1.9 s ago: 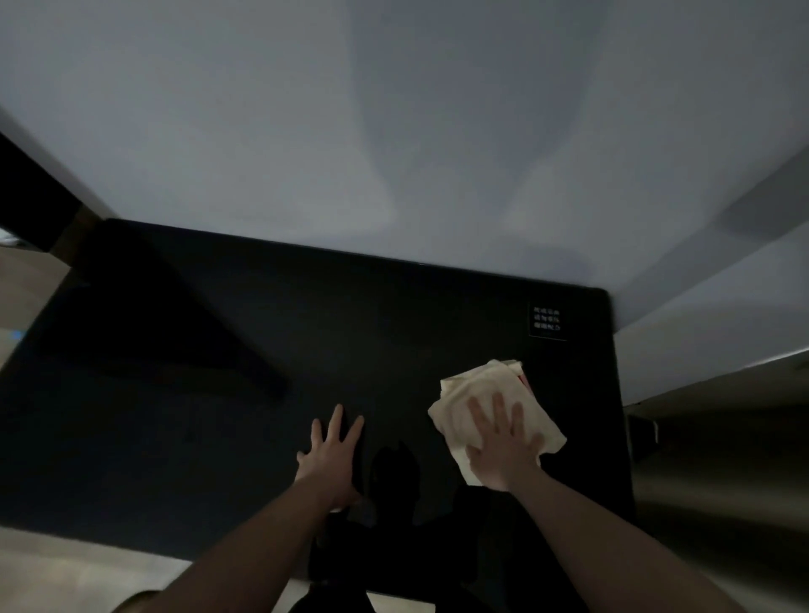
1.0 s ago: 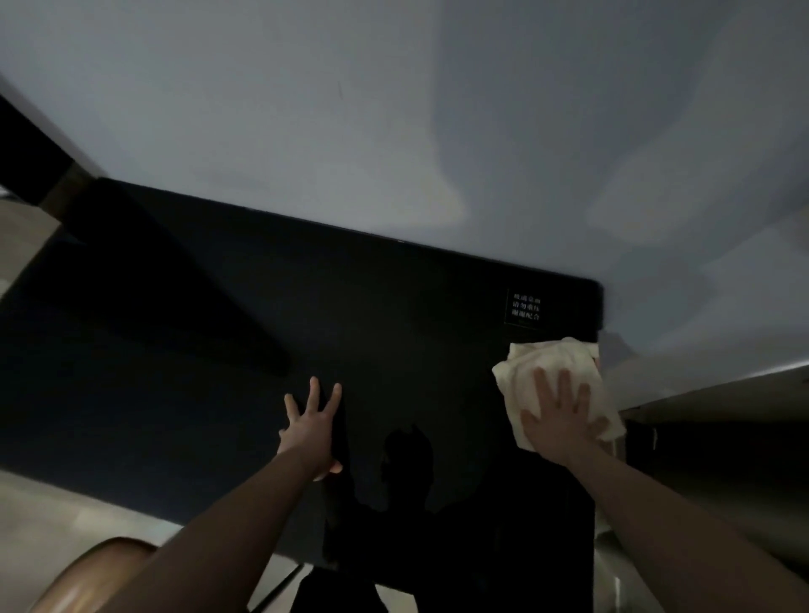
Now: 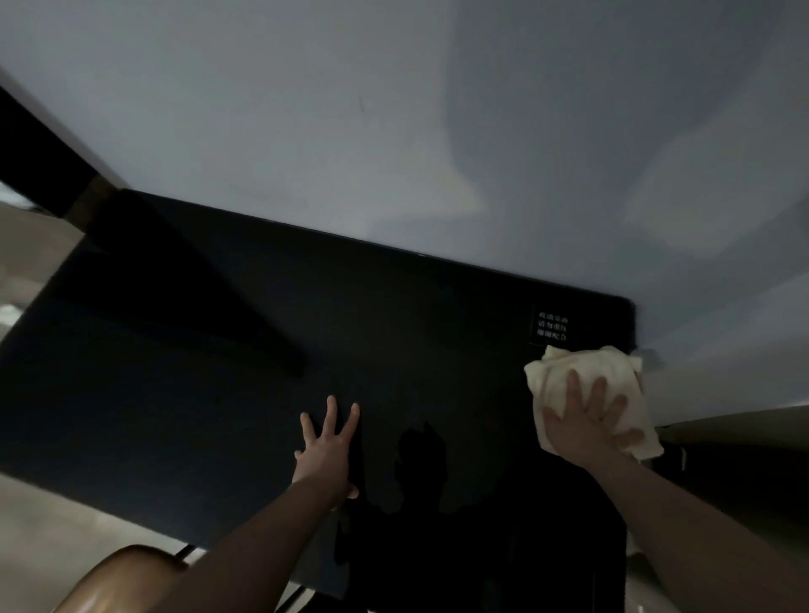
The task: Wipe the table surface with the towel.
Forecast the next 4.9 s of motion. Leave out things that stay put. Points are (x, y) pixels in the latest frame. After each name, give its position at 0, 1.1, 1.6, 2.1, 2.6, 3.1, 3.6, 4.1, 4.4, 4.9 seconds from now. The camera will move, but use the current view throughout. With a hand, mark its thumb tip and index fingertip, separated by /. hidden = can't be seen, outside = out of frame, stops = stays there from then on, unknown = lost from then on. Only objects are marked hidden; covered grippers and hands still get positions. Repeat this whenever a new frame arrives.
cream towel with red label: (592, 402) (426, 409) (434, 398) (273, 359) (244, 356) (212, 342) (75, 306) (35, 304) (60, 300) (72, 284)
left hand: (355, 493)/(354, 401) (185, 443)/(213, 369) (164, 429)/(175, 359) (93, 396)/(138, 334) (68, 383)/(111, 326) (25, 365)/(46, 304) outside/(24, 295) (26, 348)/(62, 299) (55, 324)/(75, 281) (84, 307)/(90, 270)
right hand: (543, 408)/(573, 375) (392, 423)/(424, 384) (390, 388)/(430, 365) (229, 357)/(269, 335) (217, 355)/(271, 325) (185, 333)/(234, 318) (46, 306)/(91, 278) (75, 350)/(123, 324) (84, 371)/(146, 350) (93, 378)/(145, 350)

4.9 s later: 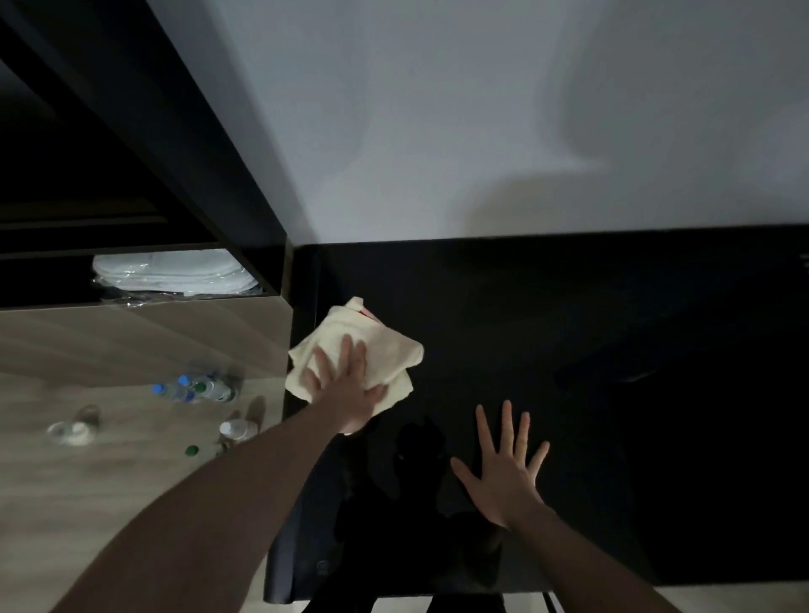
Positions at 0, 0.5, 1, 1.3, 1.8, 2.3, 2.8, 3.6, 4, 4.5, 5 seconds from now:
cream towel with red label: (354, 363) (409, 378) (430, 368) (520, 364) (573, 358) (543, 364) (657, 352) (734, 350) outside outside outside
left hand: (386, 382)/(359, 342) (354, 395)/(356, 351) (351, 466)/(347, 390) (402, 477)/(386, 386) (402, 478)/(386, 382) (402, 470)/(385, 379) (512, 451)/(488, 387) (617, 459)/(580, 389) (712, 431)/(668, 361) (763, 440)/(707, 362) (761, 441)/(709, 361)
right hand: (453, 454)/(484, 407) (442, 412)/(462, 359) (389, 403)/(404, 352) (483, 394)/(496, 344) (531, 390)/(541, 334) (517, 397)/(511, 344) (629, 385)/(635, 334) (699, 382)/(714, 332) (786, 375)/(793, 322) outside outside

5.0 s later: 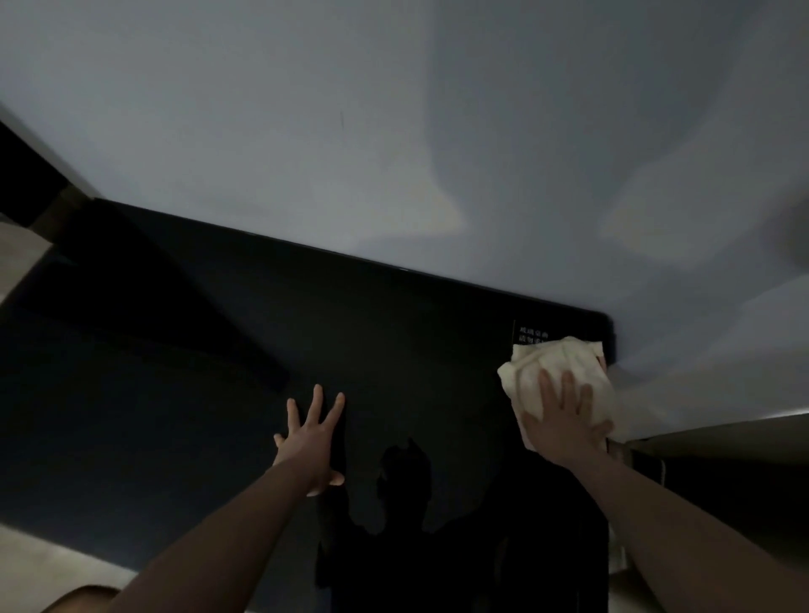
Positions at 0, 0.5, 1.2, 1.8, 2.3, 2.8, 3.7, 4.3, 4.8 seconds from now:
cream towel with red label: (557, 392) (562, 392) (449, 379) (455, 390) (341, 364) (295, 361) (162, 312) (9, 276) (25, 265)
left hand: (341, 481)/(339, 391) (340, 480)/(339, 391) (319, 477)/(334, 391) (206, 460)/(214, 377) (181, 447)/(214, 374) (53, 405)/(92, 336) (25, 350)/(63, 312) (25, 314)/(46, 264) (45, 287)/(59, 254)
right hand: (517, 409)/(543, 371) (517, 408)/(541, 371) (420, 401)/(442, 359) (411, 394)/(469, 366) (298, 374)/(351, 341) (274, 378)/(336, 340) (132, 347)/(165, 308) (63, 301)/(98, 272) (65, 357)/(134, 330)

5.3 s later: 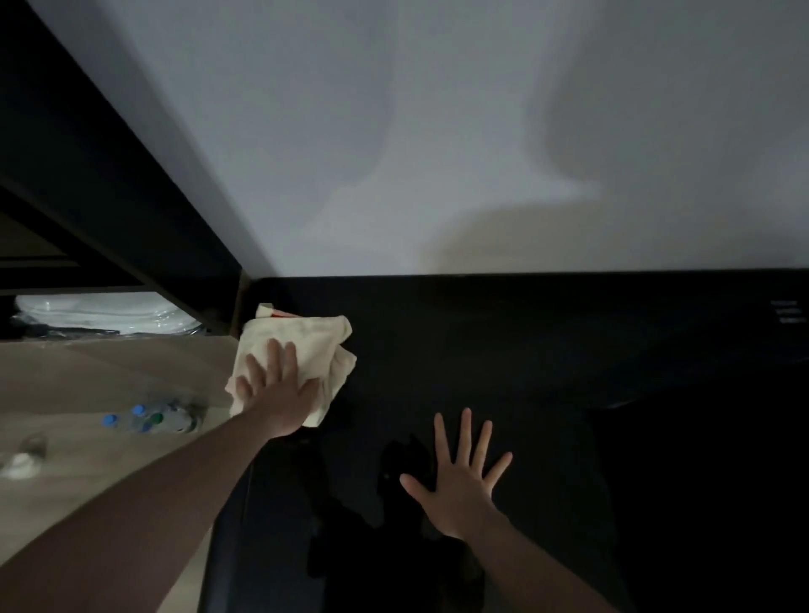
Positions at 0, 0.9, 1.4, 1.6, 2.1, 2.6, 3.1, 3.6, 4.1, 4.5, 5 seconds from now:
cream towel with red label: (292, 367) (458, 387) (441, 378) (472, 372) (649, 378) (628, 383) (676, 368) outside outside outside (782, 307)
left hand: (316, 377)/(289, 345) (408, 469)/(374, 407) (390, 505)/(355, 418) (391, 505)/(355, 416) (473, 518)/(418, 431) (543, 536)/(491, 440) (591, 495)/(543, 411) (748, 475)/(686, 391) (745, 456)/(691, 371) (746, 456)/(692, 368) (737, 458)/(686, 367)
right hand: (402, 472)/(441, 416) (508, 443)/(517, 377) (419, 416)/(425, 362) (455, 400)/(457, 347) (624, 390)/(636, 350) (584, 433)/(575, 370) (645, 401)/(629, 355) outside outside/(801, 343) outside/(799, 341) (736, 334)/(712, 326)

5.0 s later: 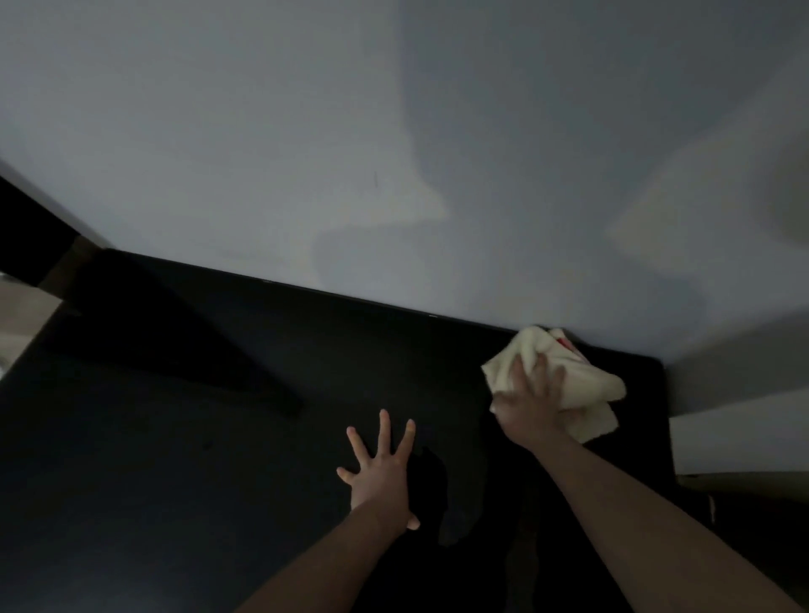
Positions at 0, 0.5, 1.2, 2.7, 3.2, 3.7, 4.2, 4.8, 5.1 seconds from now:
cream towel with red label: (554, 386) (490, 376) (451, 357) (205, 301) (105, 277) (126, 293) (272, 345) (510, 381) (567, 386)
left hand: (412, 526)/(408, 419) (356, 505)/(383, 420) (183, 447)/(175, 373) (31, 373)/(30, 310) (28, 370)/(29, 309) (26, 374)/(28, 311) (139, 410)/(179, 347) (319, 444)/(351, 366) (320, 443)/(354, 364)
right hand: (495, 401)/(494, 389) (478, 400)/(517, 358) (403, 383)/(416, 389) (171, 304)/(200, 278) (68, 294)/(81, 259) (94, 318)/(110, 283) (238, 365)/(263, 328) (469, 387)/(502, 365) (517, 383)/(550, 365)

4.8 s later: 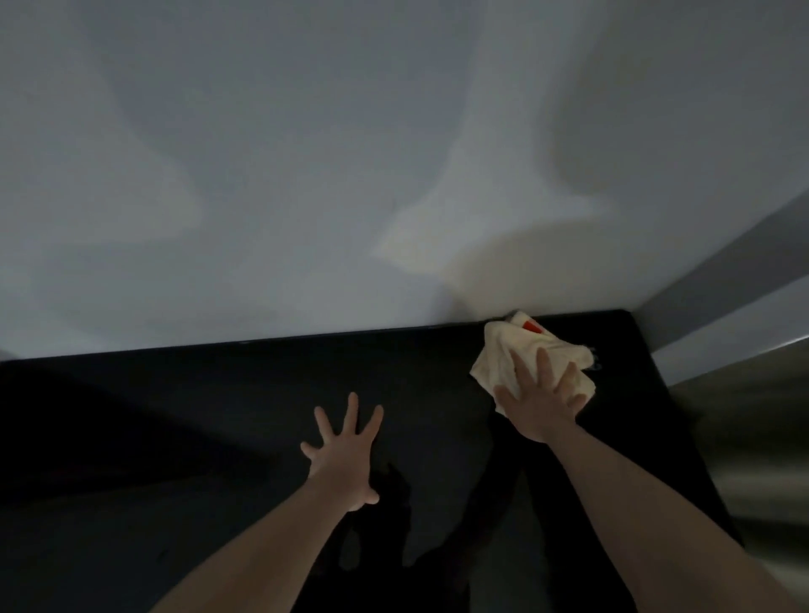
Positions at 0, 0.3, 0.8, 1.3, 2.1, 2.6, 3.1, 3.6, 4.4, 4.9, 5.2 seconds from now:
cream towel with red label: (532, 367) (577, 355) (610, 460) (481, 601) outside (122, 454) outside outside outside outside outside
left hand: (376, 497)/(377, 403) (375, 496)/(380, 400) (368, 510)/(368, 432) outside/(273, 583) outside outside outside outside outside outside/(202, 575) outside/(305, 512)
right hand: (499, 385)/(518, 354) (534, 367)/(553, 341) (552, 483)/(582, 444) outside/(464, 571) outside (74, 508)/(105, 431) outside outside outside outside outside

